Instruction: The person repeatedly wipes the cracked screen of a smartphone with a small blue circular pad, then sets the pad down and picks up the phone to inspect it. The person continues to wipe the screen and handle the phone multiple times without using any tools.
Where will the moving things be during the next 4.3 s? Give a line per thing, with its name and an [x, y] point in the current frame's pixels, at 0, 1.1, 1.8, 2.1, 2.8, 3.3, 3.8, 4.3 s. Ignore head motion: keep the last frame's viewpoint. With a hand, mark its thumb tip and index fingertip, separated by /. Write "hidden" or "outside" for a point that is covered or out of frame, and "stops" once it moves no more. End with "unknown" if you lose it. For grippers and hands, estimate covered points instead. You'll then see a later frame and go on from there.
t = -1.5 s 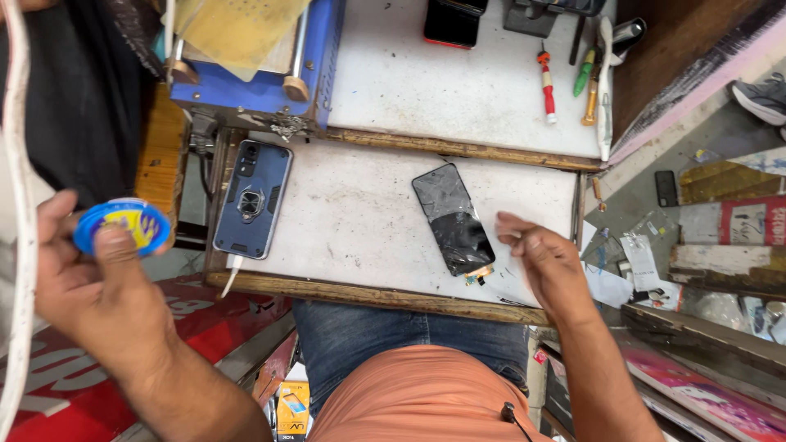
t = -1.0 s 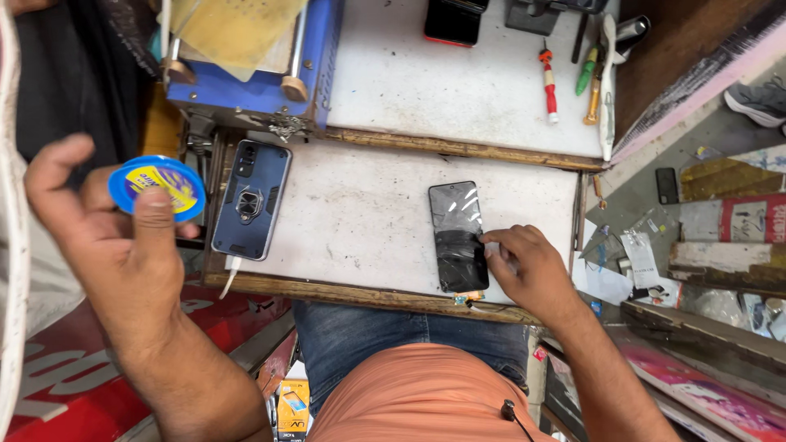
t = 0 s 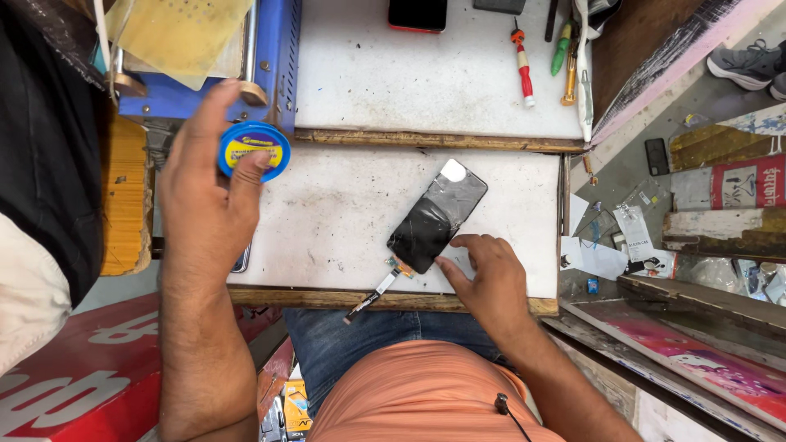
blue round wire spool with yellow label: [254, 151] [302, 191] [311, 176] stops
cracked phone screen with flex cable: [437, 216] [414, 219] [432, 211] stops
left hand: [268, 150]/[235, 105] [307, 187]/[293, 164] [427, 257]/[411, 217] stops
right hand: [444, 263]/[459, 244] [455, 243]/[453, 243] [455, 235]/[470, 243] [475, 254]/[488, 264] [477, 235]/[487, 236] [472, 249]/[481, 230] [463, 228]/[464, 232] [482, 225]/[486, 228]

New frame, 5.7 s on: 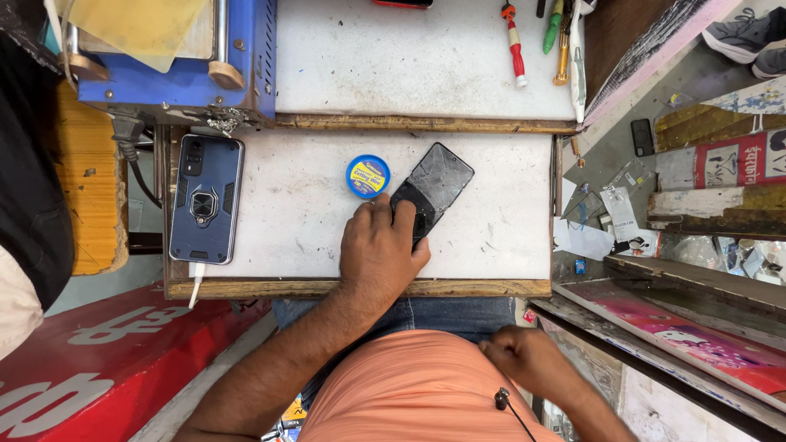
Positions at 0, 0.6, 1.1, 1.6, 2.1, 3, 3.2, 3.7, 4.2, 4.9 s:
blue round wire spool with yellow label: [367, 176] [371, 169] [346, 181] [281, 262] [260, 340] hidden hidden hidden [277, 210] [275, 219]
left hand: [421, 240]/[402, 210] [382, 194]/[396, 171] [362, 203]/[373, 180] [303, 278]/[310, 253] [280, 362]/[290, 325] [249, 438]/[258, 407] outside/[265, 417] [285, 418]/[300, 387] [310, 225]/[305, 195] [366, 222]/[361, 221]
right hand: [486, 349]/[505, 364] [457, 239]/[454, 195] [391, 253]/[424, 174] [394, 251]/[425, 174] [394, 252]/[426, 175] [394, 252]/[424, 175] [394, 253]/[424, 175] [424, 225]/[437, 175] [482, 233]/[479, 218] [383, 281]/[378, 260]

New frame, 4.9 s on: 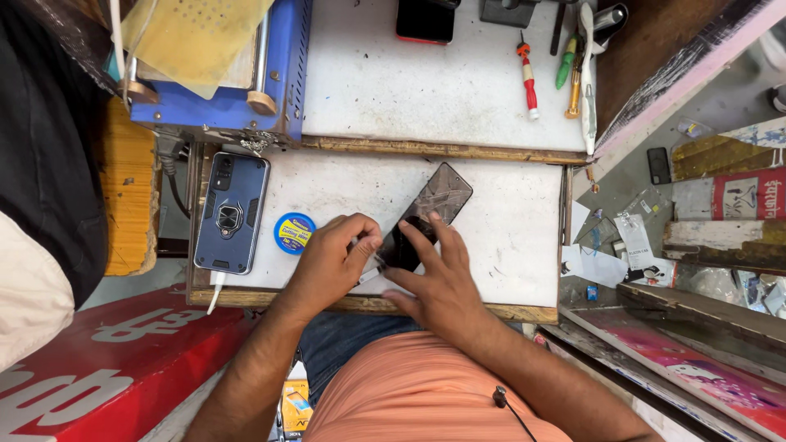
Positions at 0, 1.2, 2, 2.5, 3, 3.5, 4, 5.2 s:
cracked phone screen with flex cable: [425, 219] [457, 253] [457, 264] [455, 268] [453, 262] [458, 265] [444, 269] [460, 275]
left hand: [379, 239]/[374, 238] [378, 215]/[377, 221] [379, 244]/[370, 235] [390, 248]/[365, 270] [406, 267]/[398, 286] [409, 266]/[423, 253] [395, 253]/[401, 252] [379, 249]/[378, 258]
right hand: [392, 297]/[389, 276] [473, 296]/[477, 246] [484, 303]/[480, 258] [481, 306]/[475, 260] [479, 291]/[469, 253] [476, 280]/[449, 248] [479, 258]/[422, 267] [509, 273]/[435, 296]

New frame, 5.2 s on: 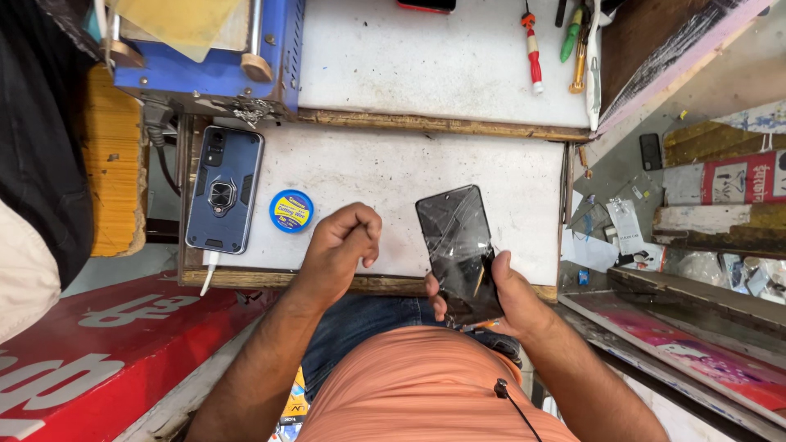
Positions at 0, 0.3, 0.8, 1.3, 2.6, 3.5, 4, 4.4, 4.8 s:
cracked phone screen with flex cable: [459, 254] [453, 259] [450, 257] [449, 257] [481, 217] [427, 223] [424, 225] [421, 225] [427, 220]
left hand: [377, 229]/[376, 238] [391, 251]/[388, 259] [380, 253]/[383, 264] [363, 249]/[368, 260] [256, 337]/[256, 312] [280, 296]/[277, 281] [334, 253]/[331, 245] [363, 192]/[369, 173] [287, 228]/[285, 208]
right hand: [509, 252]/[434, 277] [506, 248]/[430, 279] [505, 252]/[430, 257] [505, 252]/[431, 248] [557, 202]/[462, 203] [450, 205]/[446, 184] [444, 213]/[445, 200] [444, 211]/[439, 198] [418, 236]/[412, 216]

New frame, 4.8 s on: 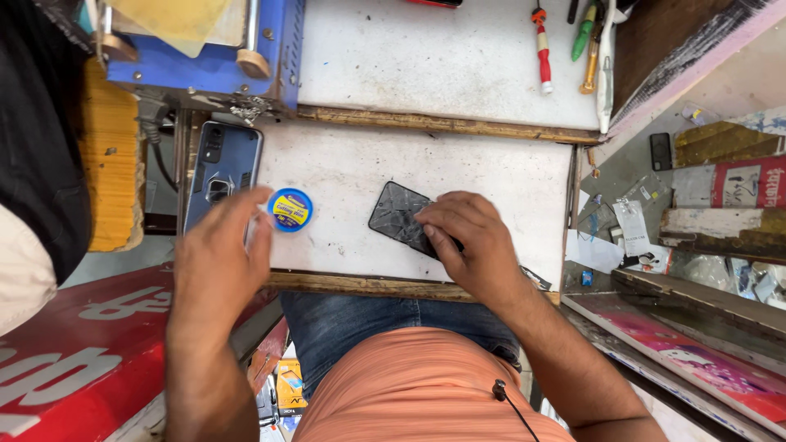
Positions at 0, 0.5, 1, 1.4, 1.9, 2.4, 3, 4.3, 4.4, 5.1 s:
blue round wire spool with yellow label: [290, 209] [290, 209] [371, 247] [338, 230] [359, 241] [362, 223] [324, 218] [336, 192] [337, 192] hidden
left hand: [286, 227]/[284, 206] [279, 227]/[259, 200] [361, 244]/[359, 213] [345, 224]/[346, 197] [355, 237]/[365, 214] [352, 228]/[368, 213] [320, 206]/[336, 197] [352, 208]/[357, 186] [357, 207]/[360, 190] [390, 251]/[377, 195]
right hand: [418, 238]/[413, 217] [374, 345]/[370, 342] [370, 267]/[354, 243] [491, 203]/[471, 222] [544, 171]/[530, 207] [426, 263]/[431, 257] [452, 176]/[445, 181] [423, 180]/[439, 185] stops

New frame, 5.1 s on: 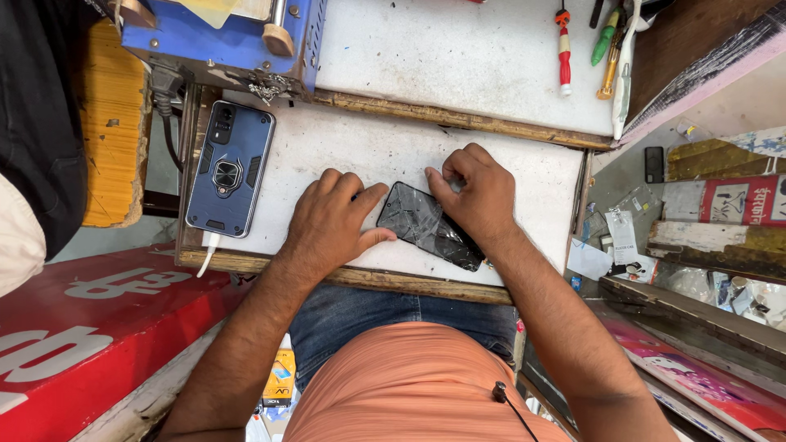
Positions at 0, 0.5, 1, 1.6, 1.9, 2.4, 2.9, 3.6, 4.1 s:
blue round wire spool with yellow label: hidden hidden [357, 225] [361, 227] [363, 225] [365, 227] [363, 225] [389, 257] [408, 279]
left hand: [391, 245]/[382, 188] [390, 243]/[379, 198] [391, 241]/[374, 206] [393, 240]/[375, 209] [394, 239]/[377, 209] [394, 237]/[375, 213] [393, 236]/[376, 212] [386, 240]/[372, 230] [420, 267]/[414, 249]
right hand: [430, 173]/[449, 179] [431, 186]/[445, 191] [424, 176]/[441, 180] [437, 187]/[449, 193] [442, 193]/[455, 200] [451, 201]/[461, 207] [454, 203]/[465, 213] [445, 195]/[457, 199] [444, 195]/[454, 198]

